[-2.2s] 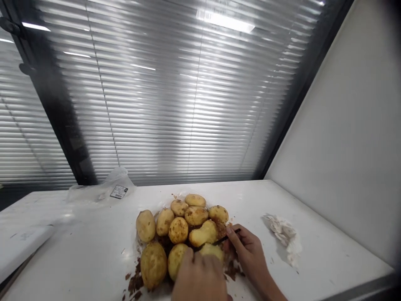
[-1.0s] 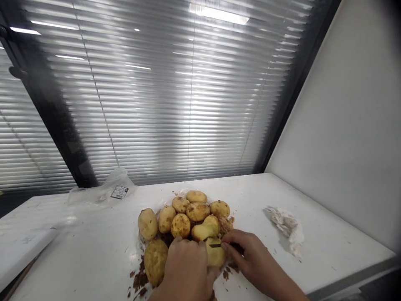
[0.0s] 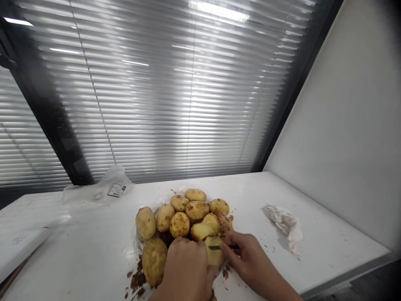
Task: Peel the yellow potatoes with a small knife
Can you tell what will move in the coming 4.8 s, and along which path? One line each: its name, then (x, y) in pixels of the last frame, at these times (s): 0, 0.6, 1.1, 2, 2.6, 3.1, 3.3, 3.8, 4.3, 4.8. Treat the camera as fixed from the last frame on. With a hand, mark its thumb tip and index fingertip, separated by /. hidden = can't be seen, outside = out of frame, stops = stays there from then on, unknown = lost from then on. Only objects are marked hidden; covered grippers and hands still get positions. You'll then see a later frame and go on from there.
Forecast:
small dark knife: (220, 247) (223, 239) (224, 239) (229, 243) (223, 255) (227, 241) (225, 234) (223, 244) (226, 238) (228, 239)
right hand: (223, 241)/(229, 255) (224, 238)/(229, 252) (223, 237)/(229, 250) (230, 240)/(234, 252) (228, 247)/(231, 258) (229, 239)/(233, 251) (229, 238)/(233, 250) (227, 237)/(233, 250) (229, 234)/(235, 244) (229, 237)/(235, 250)

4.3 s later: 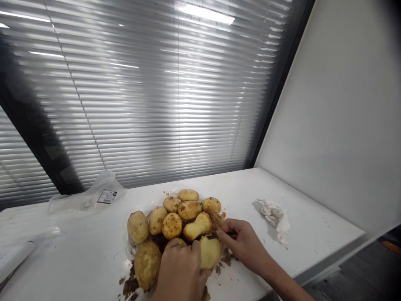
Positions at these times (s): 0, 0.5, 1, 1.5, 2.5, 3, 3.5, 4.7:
small dark knife: (217, 235) (219, 235) (213, 241) (215, 243) (220, 236) (221, 239) (224, 235) (219, 238)
right hand: (220, 230)/(226, 240) (220, 233)/(226, 245) (217, 238)/(221, 249) (219, 235)/(224, 246) (220, 240)/(222, 250) (225, 236)/(227, 246) (225, 238)/(227, 248) (221, 237)/(222, 245)

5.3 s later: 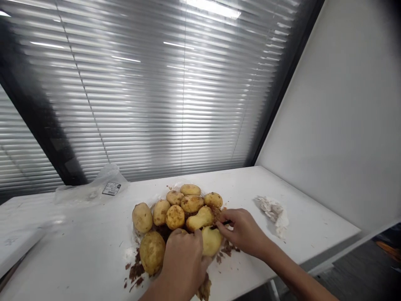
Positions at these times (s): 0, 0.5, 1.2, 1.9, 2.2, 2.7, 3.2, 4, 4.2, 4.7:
small dark knife: (219, 224) (216, 234) (220, 228) (217, 231) (218, 231) (218, 235) (220, 227) (221, 227) (217, 240) (220, 232)
right hand: (221, 228)/(225, 235) (220, 230)/(224, 239) (221, 225)/(225, 235) (220, 226)/(223, 236) (221, 225)/(224, 236) (221, 231)/(224, 242) (221, 230)/(223, 239) (223, 230)/(225, 240) (223, 236)/(224, 244) (222, 232)/(222, 241)

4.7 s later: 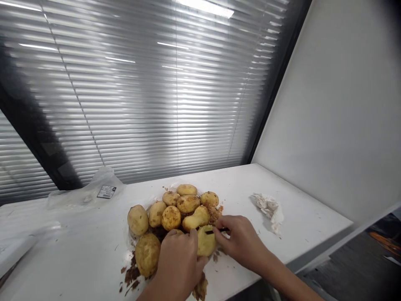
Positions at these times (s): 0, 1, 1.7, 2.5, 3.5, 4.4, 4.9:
small dark knife: (216, 231) (212, 233) (218, 226) (211, 236) (215, 224) (217, 225) (216, 222)
right hand: (217, 231)/(218, 240) (218, 229)/(219, 235) (221, 226)/(221, 232) (215, 231)/(215, 236) (217, 227)/(217, 232) (219, 230)/(220, 237) (218, 225)/(218, 232)

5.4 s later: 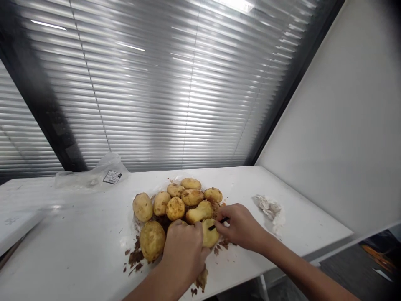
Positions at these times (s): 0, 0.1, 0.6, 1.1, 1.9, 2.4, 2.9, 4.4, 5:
right hand: (221, 222)/(223, 229) (221, 221)/(224, 229) (221, 222)/(225, 231) (220, 224)/(226, 233) (220, 222)/(226, 233) (221, 223)/(226, 236) (222, 224)/(228, 236) (228, 223)/(231, 233) (220, 215)/(224, 225)

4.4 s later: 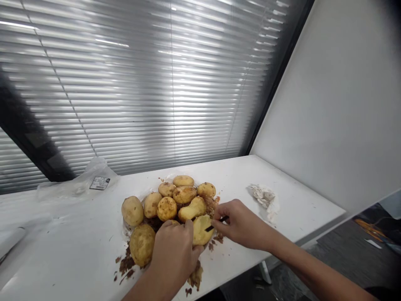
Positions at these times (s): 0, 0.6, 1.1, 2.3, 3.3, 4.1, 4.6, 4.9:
small dark knife: (214, 225) (213, 214) (214, 211) (210, 212) (207, 222) (206, 224) (214, 219) (210, 223)
right hand: (220, 218)/(223, 227) (212, 211)/(216, 220) (211, 211)/(215, 220) (209, 212)/(215, 221) (211, 214)/(216, 225) (209, 216)/(215, 227) (212, 216)/(218, 227) (210, 219)/(214, 230)

